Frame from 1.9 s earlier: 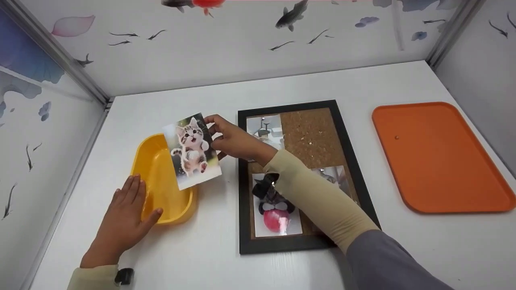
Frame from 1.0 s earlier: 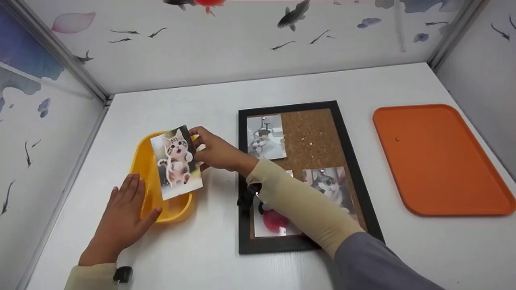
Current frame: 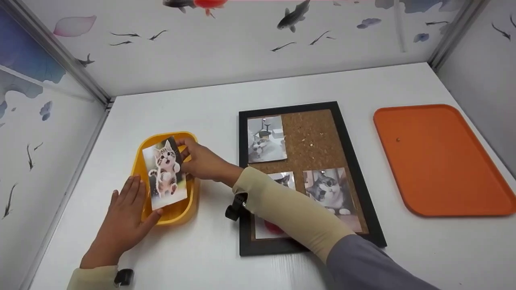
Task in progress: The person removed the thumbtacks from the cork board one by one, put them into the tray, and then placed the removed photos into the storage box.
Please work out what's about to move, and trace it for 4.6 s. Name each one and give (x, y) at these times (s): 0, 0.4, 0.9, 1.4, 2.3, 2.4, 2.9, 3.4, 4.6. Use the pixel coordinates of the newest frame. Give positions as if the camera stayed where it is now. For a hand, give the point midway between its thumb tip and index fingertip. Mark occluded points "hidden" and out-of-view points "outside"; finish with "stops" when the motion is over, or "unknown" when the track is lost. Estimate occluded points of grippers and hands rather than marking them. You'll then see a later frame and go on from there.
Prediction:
orange tabby kitten photo: (164, 173) (163, 174) (162, 176) (165, 180) (166, 186) (164, 185) (162, 179) (155, 187) (163, 186)
right hand: (180, 159) (175, 161) (174, 164) (176, 163) (173, 171) (174, 171) (173, 167) (167, 170) (177, 178)

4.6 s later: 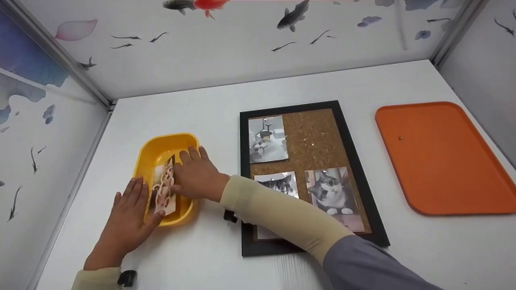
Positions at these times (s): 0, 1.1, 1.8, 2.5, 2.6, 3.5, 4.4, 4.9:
left hand: (161, 197) (161, 197) (161, 197) (161, 197) (161, 197) (161, 195) (241, 170) (270, 165)
right hand: (179, 179) (195, 166) (226, 148) (256, 133) (259, 131) (266, 131) stops

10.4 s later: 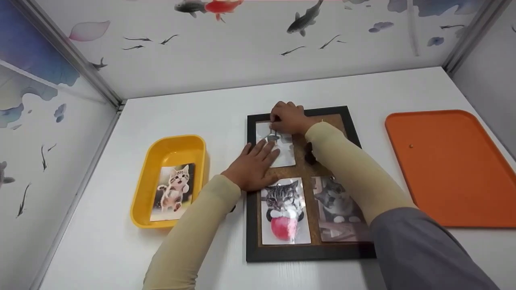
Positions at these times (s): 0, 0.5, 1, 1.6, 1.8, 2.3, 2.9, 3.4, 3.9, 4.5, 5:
small metal thumbtack: (272, 123) (271, 124) (271, 124) (271, 124) (271, 124) (271, 123) (273, 125) (279, 127) (291, 128) (308, 129) (326, 130)
right hand: (276, 126) (276, 126) (276, 126) (276, 128) (277, 128) (276, 127) (279, 128) (284, 131) (296, 132) (313, 132) (331, 133)

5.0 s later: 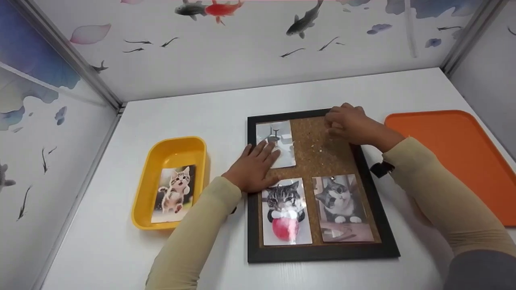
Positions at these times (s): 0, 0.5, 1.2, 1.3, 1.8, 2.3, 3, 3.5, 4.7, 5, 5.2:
small metal thumbtack: (327, 130) (347, 133) (382, 136) (386, 136) (407, 143) (424, 151) (429, 155) (428, 157) stops
right hand: (331, 134) (351, 136) (387, 140) (391, 141) (410, 147) (426, 153) (430, 157) (429, 159) (429, 160) (427, 156) (423, 154)

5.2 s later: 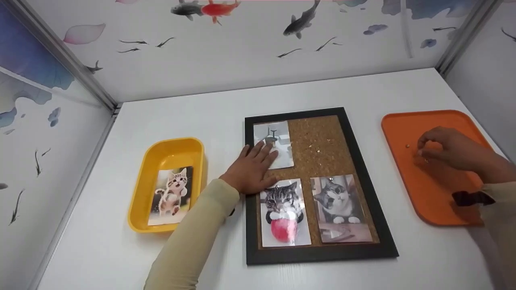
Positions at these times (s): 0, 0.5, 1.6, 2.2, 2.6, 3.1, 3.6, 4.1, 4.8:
right hand: (420, 154) (398, 148) (350, 142) (330, 140) (317, 140) (307, 141) (301, 141) (297, 141) (292, 139)

